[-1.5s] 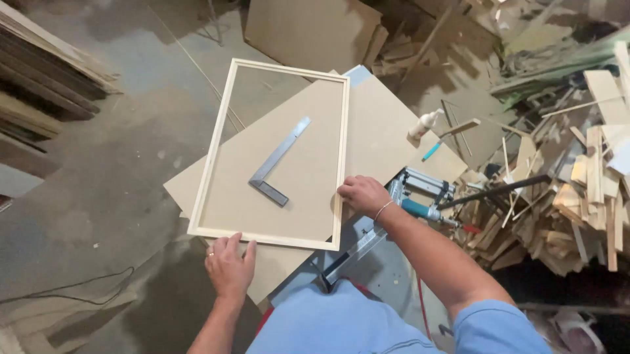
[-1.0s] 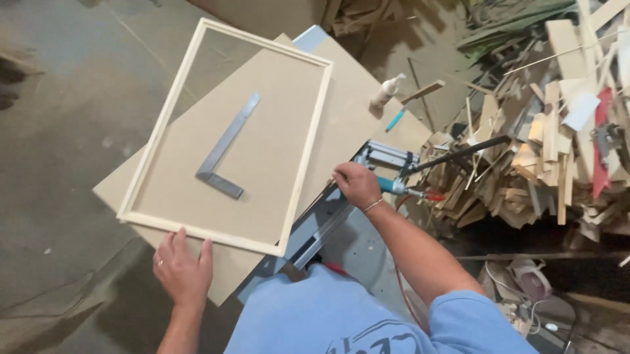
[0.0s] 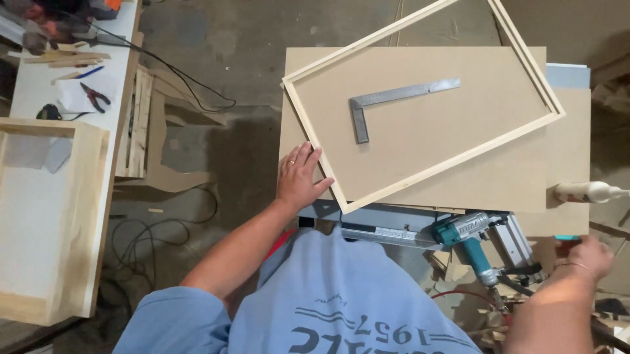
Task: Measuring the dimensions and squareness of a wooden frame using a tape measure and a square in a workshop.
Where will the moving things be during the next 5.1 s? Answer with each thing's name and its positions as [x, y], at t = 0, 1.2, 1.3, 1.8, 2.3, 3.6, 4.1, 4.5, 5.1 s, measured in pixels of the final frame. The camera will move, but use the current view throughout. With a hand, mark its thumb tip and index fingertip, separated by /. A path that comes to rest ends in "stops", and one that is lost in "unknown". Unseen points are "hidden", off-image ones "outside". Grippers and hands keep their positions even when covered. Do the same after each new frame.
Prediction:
thin rectangular wooden frame: [418, 93] [401, 121] [398, 122] [398, 129] [396, 130] [407, 108] [395, 107] stops
knife with teal handle: [574, 238] [354, 185] [346, 182] [333, 179] [330, 183] [350, 159] [311, 77] stops
left hand: [331, 179]/[319, 149] [313, 167]/[310, 142] [312, 167]/[309, 140] [313, 169]/[308, 136] [313, 169]/[308, 135] [313, 168]/[309, 139] [316, 156]/[306, 123] stops
right hand: [594, 233]/[585, 238] [360, 191]/[364, 189] [352, 190]/[355, 187] [343, 184]/[339, 182] [339, 187]/[337, 186] [354, 173]/[356, 165] [331, 97]/[323, 86] [334, 95]/[324, 87] [331, 90]/[318, 84]

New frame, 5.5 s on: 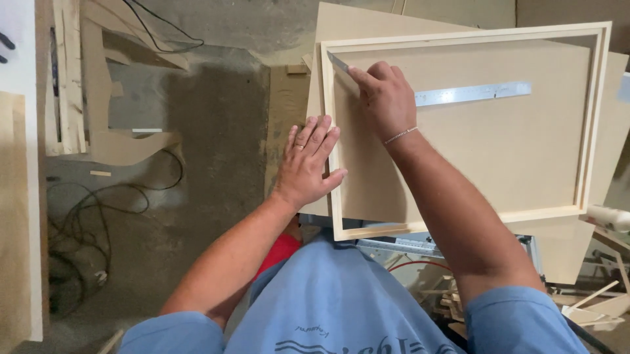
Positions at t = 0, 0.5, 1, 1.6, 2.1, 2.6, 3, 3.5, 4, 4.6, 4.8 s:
thin rectangular wooden frame: [461, 130] [460, 130] [439, 132] [442, 130] [464, 137] [471, 147] [456, 151] [445, 150] stops
knife with teal handle: [346, 68] [351, 69] [417, 147] hidden hidden hidden [561, 249] stops
left hand: [343, 172]/[337, 129] [343, 172]/[337, 130] [341, 174]/[336, 133] [341, 171]/[338, 131] [341, 157]/[338, 124] [337, 190]/[335, 152] stops
right hand: [370, 87]/[350, 72] [371, 90]/[354, 73] [420, 158]/[435, 148] [570, 261]/[567, 268] [565, 234]/[566, 246] unknown

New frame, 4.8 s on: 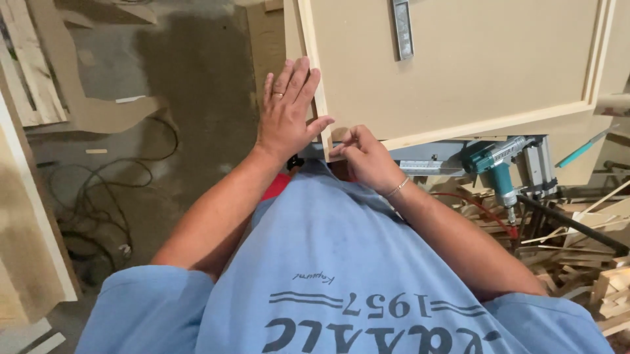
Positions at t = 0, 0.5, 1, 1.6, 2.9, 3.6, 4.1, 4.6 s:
thin rectangular wooden frame: [453, 44] [452, 43] [454, 36] [469, 29] [467, 36] [458, 56] [421, 62] [417, 50]
knife with teal handle: [581, 150] [581, 150] [581, 150] [581, 150] [581, 150] [581, 150] [581, 150] [594, 140]
left hand: [332, 119]/[317, 71] [332, 122]/[317, 72] [326, 116]/[314, 71] [325, 128]/[313, 73] [334, 55]/[300, 14] [331, 52]/[313, 13] [332, 55]/[298, 17] [334, 73]/[307, 32]
right hand: [348, 151]/[345, 147] [335, 145]/[336, 133] outside outside outside outside [552, 86]/[528, 117] [572, 147]/[570, 161]

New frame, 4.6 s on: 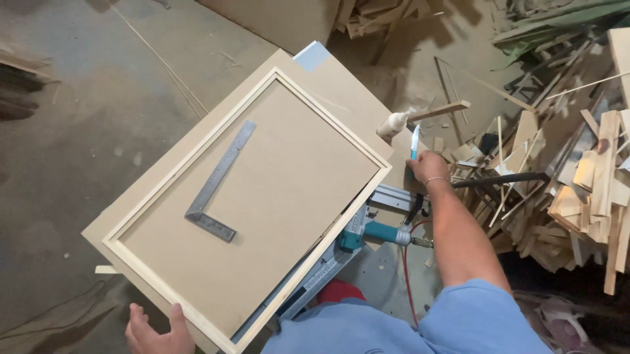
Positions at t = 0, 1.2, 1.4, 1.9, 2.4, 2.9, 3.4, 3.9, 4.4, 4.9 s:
thin rectangular wooden frame: [251, 206] [270, 191] [270, 191] [270, 191] [270, 191] [268, 190] [265, 188] [265, 190] [263, 192] [254, 198]
knife with teal handle: [414, 147] outside outside outside [194, 275] [138, 223] [138, 223] [140, 226] [143, 234] [150, 274]
left hand: [176, 305]/[134, 306] outside outside outside outside [179, 298]/[152, 295] [180, 297]/[156, 292] [182, 296]/[158, 292] [183, 296]/[158, 293] [168, 306]/[141, 306]
right hand: [409, 161]/[420, 167] outside outside outside [207, 279]/[204, 271] [161, 217]/[150, 218] [153, 219]/[142, 221] [153, 223]/[145, 222] [156, 236]/[148, 231] [167, 276]/[161, 270]

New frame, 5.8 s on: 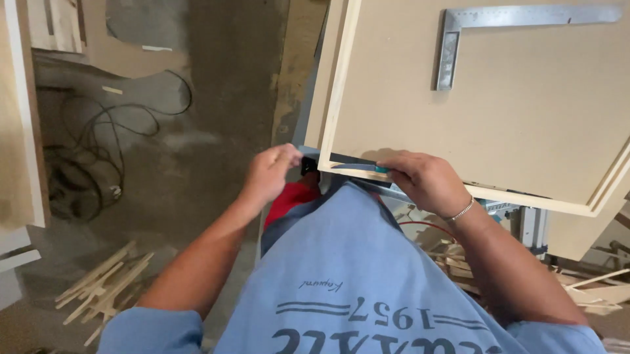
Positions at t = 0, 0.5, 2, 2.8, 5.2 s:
thin rectangular wooden frame: [487, 69] [483, 81] [494, 83] [462, 44] [462, 44]
knife with teal handle: [370, 168] [361, 169] [370, 172] [408, 228] hidden
left hand: [288, 143]/[298, 162] [318, 164]/[323, 162] [319, 166]/[321, 163] [308, 152]/[289, 173] outside
right hand: [389, 173]/[382, 164] [379, 174]/[374, 165] [380, 174]/[376, 166] [383, 209]/[384, 213] unknown

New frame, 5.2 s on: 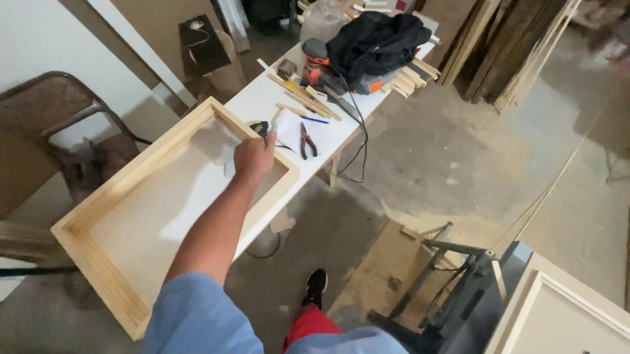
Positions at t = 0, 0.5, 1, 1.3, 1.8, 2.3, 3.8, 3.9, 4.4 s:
black and yellow tape measure: [258, 129] [266, 125] [281, 94] [371, 185] outside outside outside outside outside
left hand: [274, 133]/[266, 149] [267, 115]/[260, 118] [283, 101]/[277, 88] [371, 205]/[374, 178] outside outside outside outside outside

